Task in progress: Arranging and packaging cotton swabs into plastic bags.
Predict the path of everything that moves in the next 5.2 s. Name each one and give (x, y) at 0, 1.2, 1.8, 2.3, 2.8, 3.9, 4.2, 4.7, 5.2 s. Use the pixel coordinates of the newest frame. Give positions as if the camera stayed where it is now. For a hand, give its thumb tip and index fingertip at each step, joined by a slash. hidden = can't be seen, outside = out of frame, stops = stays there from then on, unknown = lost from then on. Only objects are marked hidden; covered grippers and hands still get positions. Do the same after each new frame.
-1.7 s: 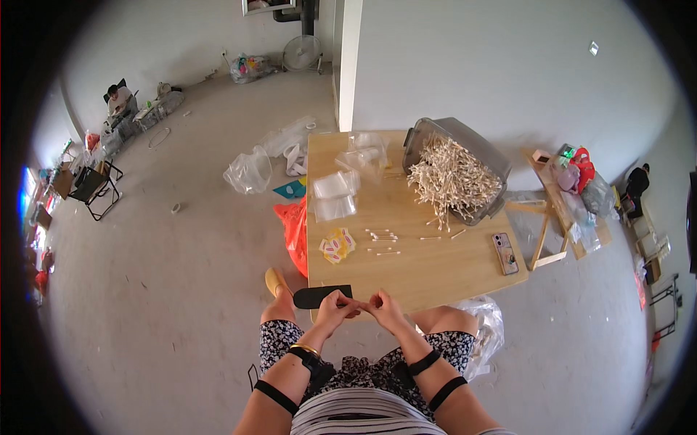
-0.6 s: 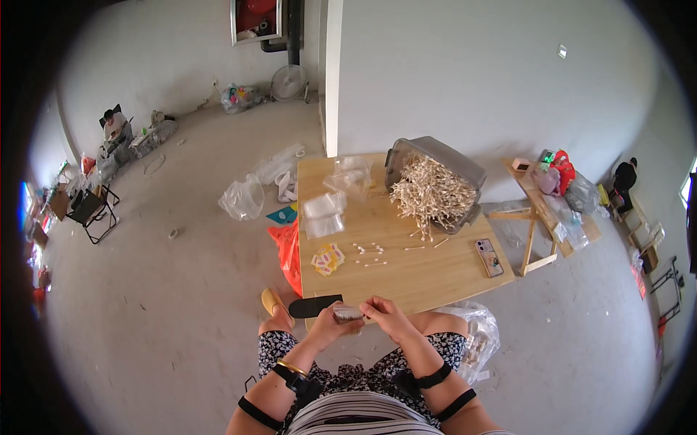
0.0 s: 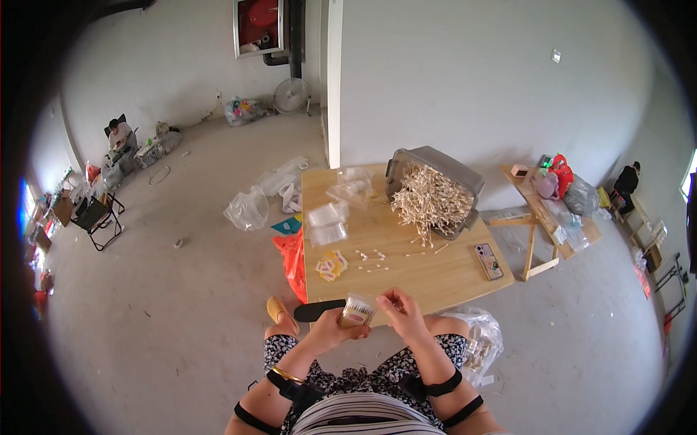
filled packet of cotton swabs: (356, 313) (364, 326) (504, 317) hidden hidden hidden hidden hidden hidden
small clear plastic bag: hidden hidden hidden hidden hidden (330, 258) (344, 268) (341, 292) (337, 295)
left hand: (368, 329)/(365, 323) (373, 331)/(366, 310) (339, 328)/(337, 297) (353, 331)/(356, 309) (349, 303)/(348, 285) (313, 272)/(317, 263) (320, 287)/(323, 275) (341, 301)/(334, 300) (327, 301)/(321, 300)
right hand: (377, 300)/(379, 302) (370, 329)/(366, 322) (502, 326)/(499, 328) (476, 357)/(471, 365) (427, 299)/(426, 301) (366, 303)/(372, 298) (354, 286)/(348, 290) (339, 303)/(345, 303) (339, 305)/(345, 306)

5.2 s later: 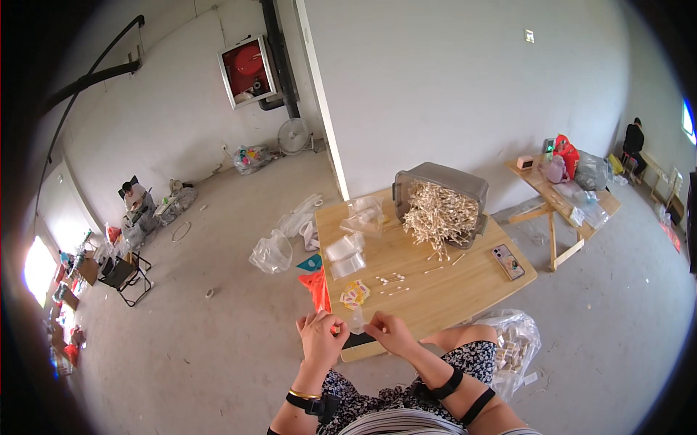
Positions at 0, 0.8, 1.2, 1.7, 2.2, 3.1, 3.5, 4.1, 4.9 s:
small clear plastic bag: (356, 321) (358, 337) (335, 339) (327, 347) (338, 343) stops
small bunch of cotton swabs: (392, 284) (392, 284) (392, 284) (392, 284) (392, 284) (392, 284) (394, 283) (400, 294) (403, 296)
left hand: (350, 328)/(344, 328) (370, 360)/(362, 328) (344, 358)/(336, 334) (336, 361)/(329, 340) (348, 357)/(339, 333) (398, 317)/(388, 299) (404, 297)/(391, 281) (406, 312)/(400, 295) (404, 313)/(403, 297)
right hand: (362, 330)/(369, 330) (364, 347)/(370, 349) (372, 347)/(374, 351) (383, 350)/(386, 357) (381, 358)/(383, 364) (430, 303)/(431, 306) (435, 261)/(439, 256) (451, 198)/(452, 184) (434, 264)/(432, 245)

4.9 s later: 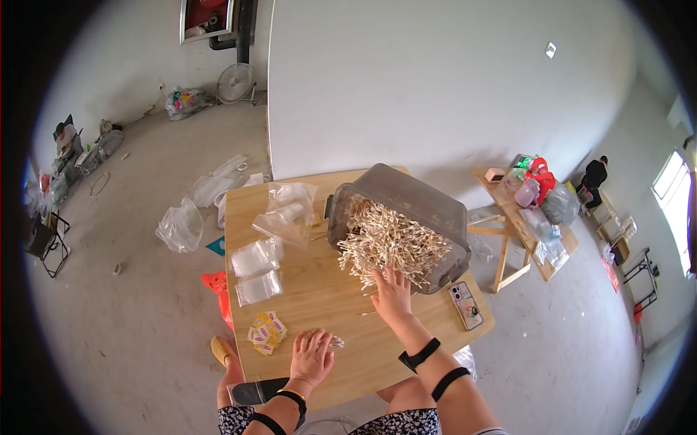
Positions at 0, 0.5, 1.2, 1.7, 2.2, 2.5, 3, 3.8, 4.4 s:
left hand: (330, 355)/(329, 336) (332, 358)/(332, 345) (331, 357)/(333, 346) (334, 356)/(334, 345) (334, 354)/(316, 325) (334, 355)/(324, 329) (333, 354)/(336, 334) (330, 354)/(336, 334) (338, 353)/(341, 332)
right hand: (372, 294)/(374, 271) (375, 282)/(375, 272) (357, 329)/(349, 307) (331, 314)/(305, 293) (338, 333)/(335, 324) (342, 347)/(335, 329) (351, 349)/(347, 327) (382, 331)/(382, 328) (347, 327)/(346, 324)

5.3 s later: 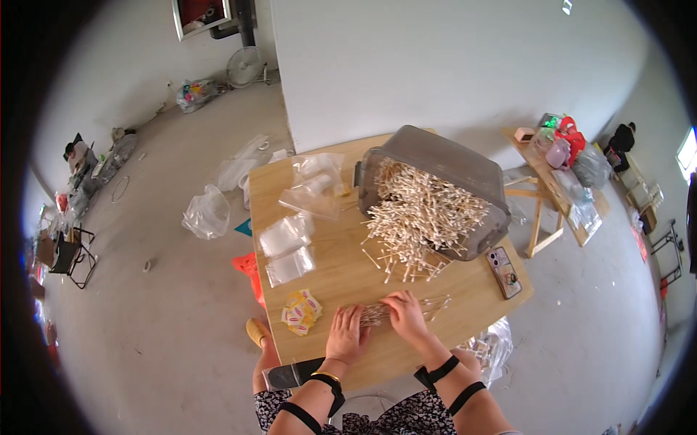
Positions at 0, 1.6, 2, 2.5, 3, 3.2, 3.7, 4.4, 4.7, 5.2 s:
right hand: (392, 306)/(384, 300) (368, 297)/(369, 286) (380, 266)/(393, 247) (367, 304)/(358, 294) (385, 268)/(380, 259) (368, 275)/(367, 274) (367, 302)/(360, 295) (366, 302)/(364, 290) (393, 292)/(393, 280) (390, 281)/(392, 275)

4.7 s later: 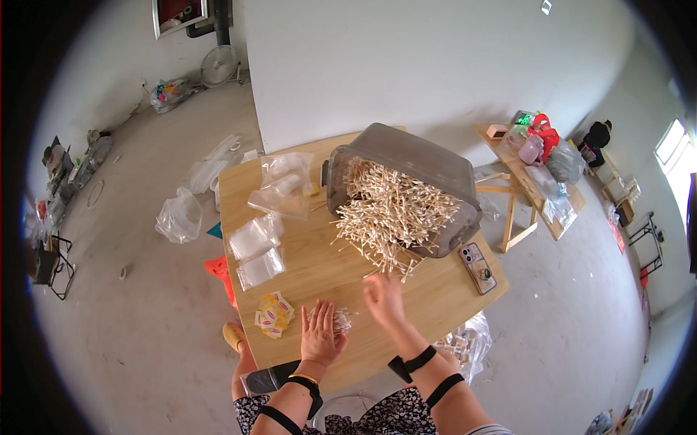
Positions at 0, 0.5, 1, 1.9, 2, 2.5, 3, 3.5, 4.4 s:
right hand: (368, 291)/(367, 279) (365, 280)/(367, 275) (353, 299)/(351, 264) (331, 296)/(328, 285) (330, 298)/(328, 286) (338, 296)/(333, 282) (342, 299)/(338, 297) (367, 286)/(361, 277) (356, 268)/(354, 259)

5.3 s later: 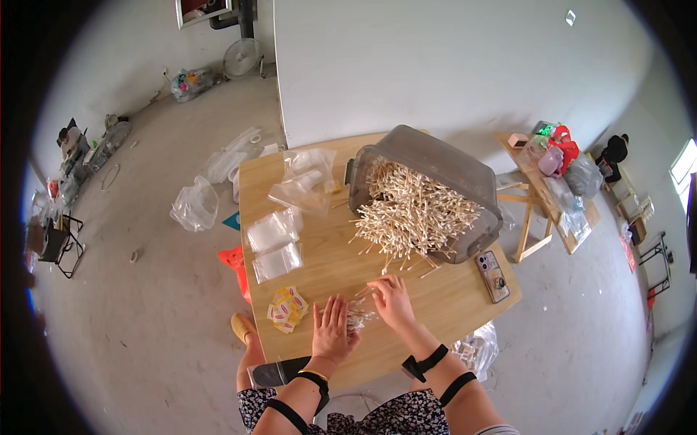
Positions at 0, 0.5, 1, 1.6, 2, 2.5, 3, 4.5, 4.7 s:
small bunch of cotton swabs: (356, 315) (353, 317) (350, 318) (347, 316) (335, 309) (326, 303) (339, 313) (345, 316) (350, 314)
right hand: (375, 295)/(369, 285) (390, 288)/(388, 286) (355, 303)/(352, 294) (380, 300)/(380, 291) (407, 312)/(414, 298) (402, 312)/(410, 297) unknown

